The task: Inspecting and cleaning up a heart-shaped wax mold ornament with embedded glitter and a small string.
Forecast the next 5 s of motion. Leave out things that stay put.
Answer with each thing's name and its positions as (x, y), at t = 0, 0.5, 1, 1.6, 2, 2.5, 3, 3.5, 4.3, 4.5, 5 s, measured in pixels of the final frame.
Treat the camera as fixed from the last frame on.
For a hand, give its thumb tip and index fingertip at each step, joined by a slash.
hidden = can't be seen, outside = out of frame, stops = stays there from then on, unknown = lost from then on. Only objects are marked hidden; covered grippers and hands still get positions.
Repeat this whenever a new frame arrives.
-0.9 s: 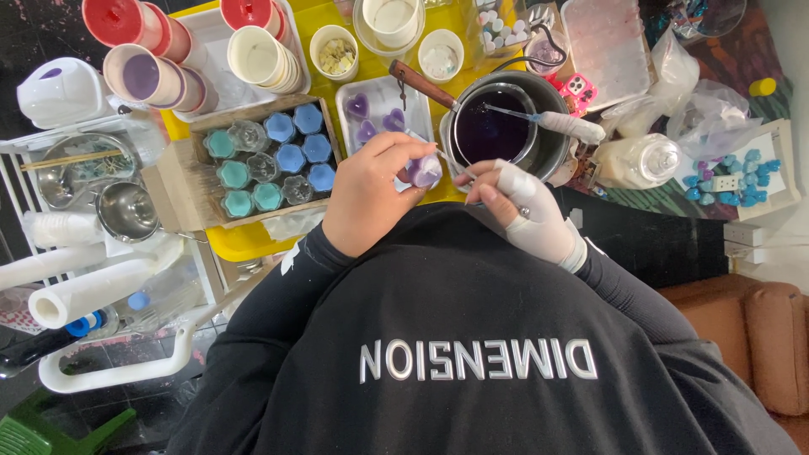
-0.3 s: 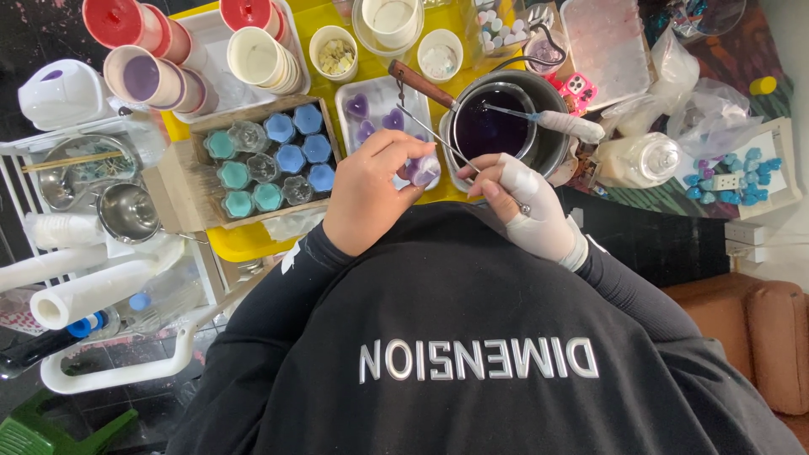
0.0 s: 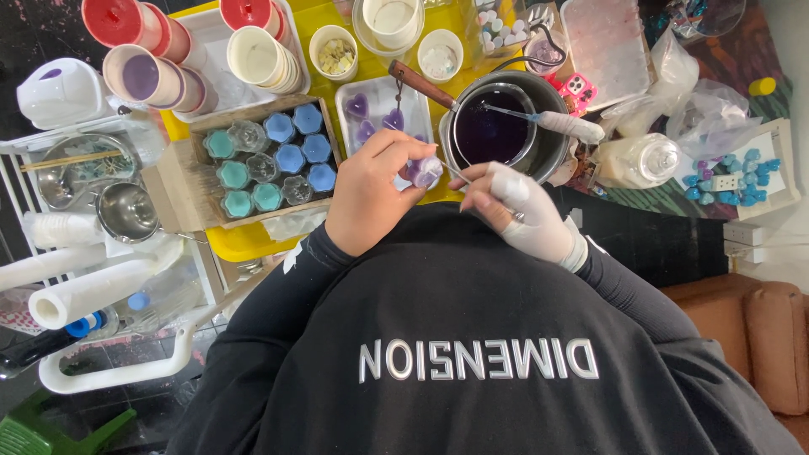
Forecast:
purple heart-shaped wax mold: (426, 169) (426, 169) (424, 168) (424, 160) (423, 160) (421, 159) (422, 160) (422, 160) (436, 190) (428, 190) (421, 167)
thin metal rod: (456, 171) (456, 170) (471, 149) (470, 160) (472, 153) (465, 169) (470, 158) (469, 145) (496, 136) (494, 152) (499, 166)
left hand: (426, 184)/(430, 148) (427, 182)/(428, 148) (440, 178)/(416, 152) (451, 170)/(408, 150) (458, 168)/(404, 151) (457, 169)/(403, 154) (455, 164)/(405, 151) (455, 163)/(406, 152) (433, 217)/(454, 161) (403, 198)/(448, 158) (390, 147)/(433, 149)
right hand: (475, 200)/(471, 208) (479, 196)/(470, 204) (499, 183)/(487, 192) (492, 193)/(479, 201) (497, 193)/(485, 199) (483, 204)/(474, 206) (490, 195)/(480, 200) (498, 190)/(484, 196) (530, 181)/(512, 188) (534, 195)/(517, 201) (538, 200)/(518, 208)

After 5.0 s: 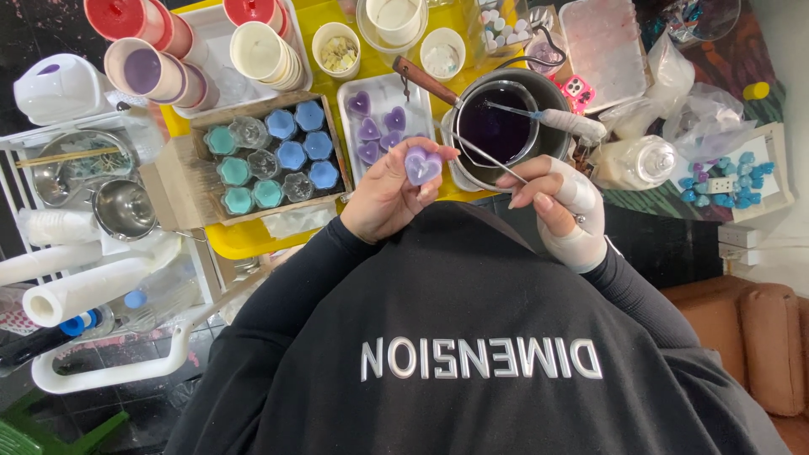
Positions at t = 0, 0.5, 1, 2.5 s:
thin metal rod: (501, 166) (480, 177) (481, 160) (472, 174)
left hand: (392, 145)/(434, 148) (405, 142)/(448, 155) (405, 139)/(443, 150) (388, 138)/(437, 165)
right hand: (540, 200)/(519, 207) (512, 205)/(497, 209) (515, 200)/(500, 202) (501, 201)/(488, 204)

